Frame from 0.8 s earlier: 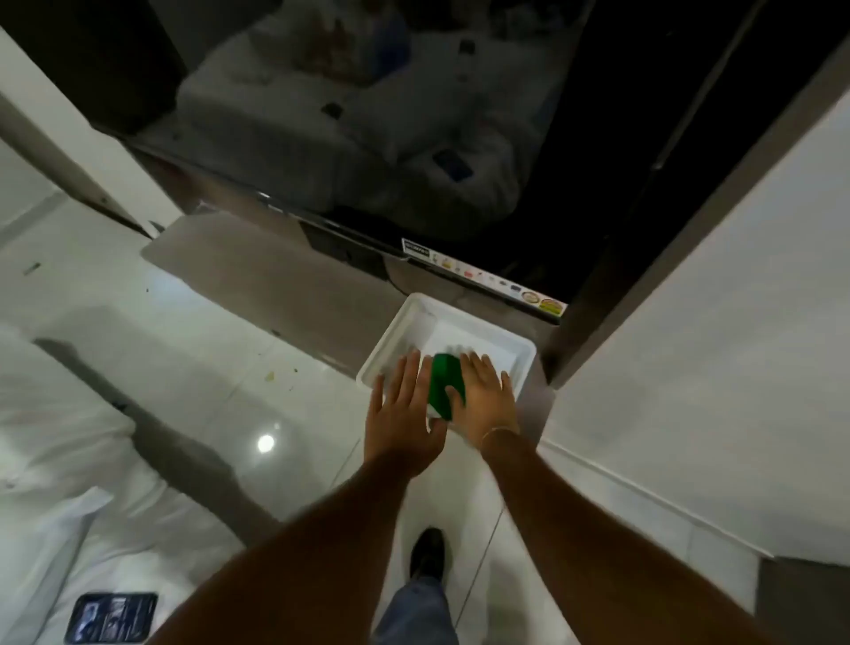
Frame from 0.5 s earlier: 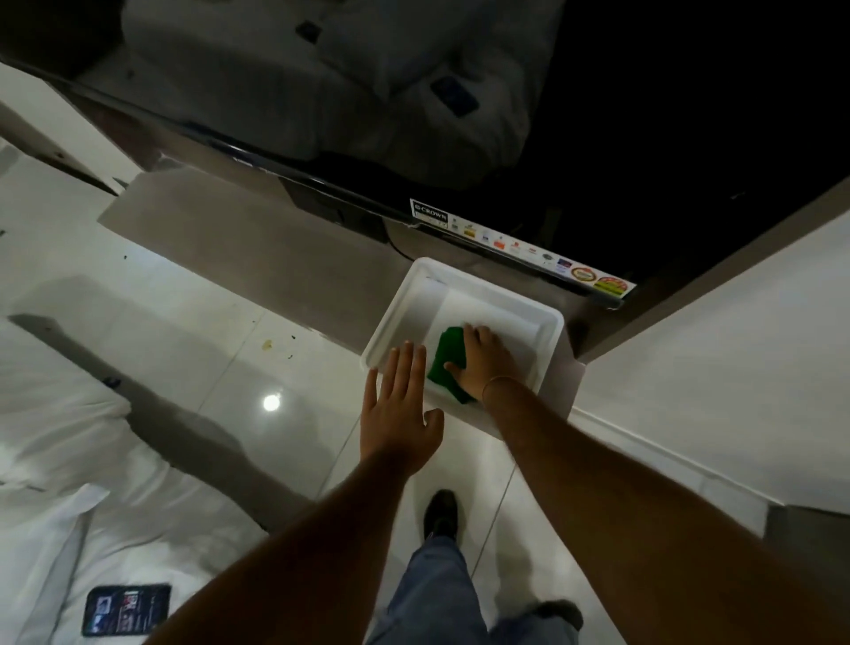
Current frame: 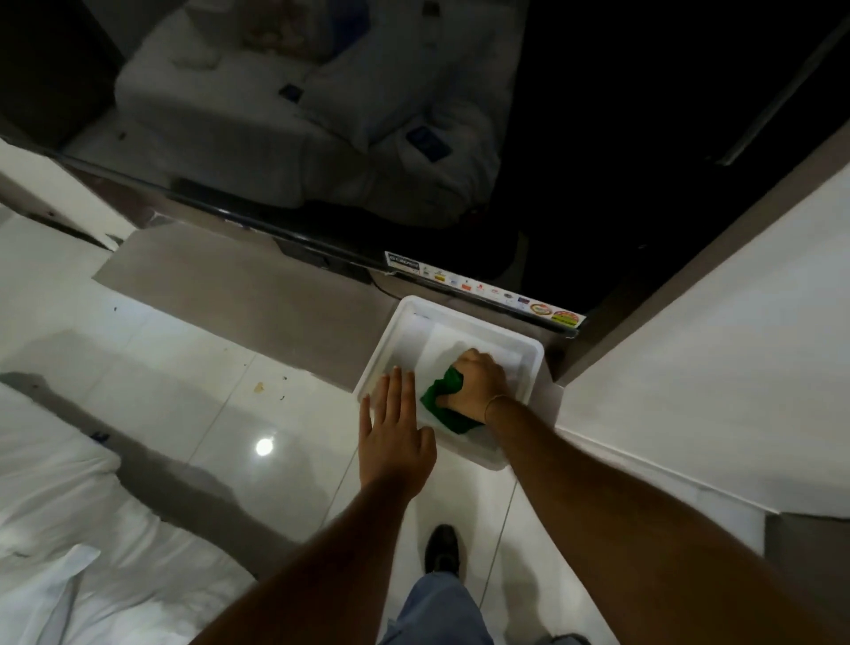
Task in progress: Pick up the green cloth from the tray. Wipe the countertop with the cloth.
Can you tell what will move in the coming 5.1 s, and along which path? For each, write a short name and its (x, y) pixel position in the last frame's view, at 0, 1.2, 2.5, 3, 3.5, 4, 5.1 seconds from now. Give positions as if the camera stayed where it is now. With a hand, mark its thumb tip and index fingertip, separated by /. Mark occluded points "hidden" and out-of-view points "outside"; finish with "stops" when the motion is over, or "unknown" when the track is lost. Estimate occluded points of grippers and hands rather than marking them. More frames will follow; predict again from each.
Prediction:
green cloth: (449, 400) hidden outside hidden outside outside outside
left hand: (424, 422)/(404, 373) outside outside outside outside outside outside

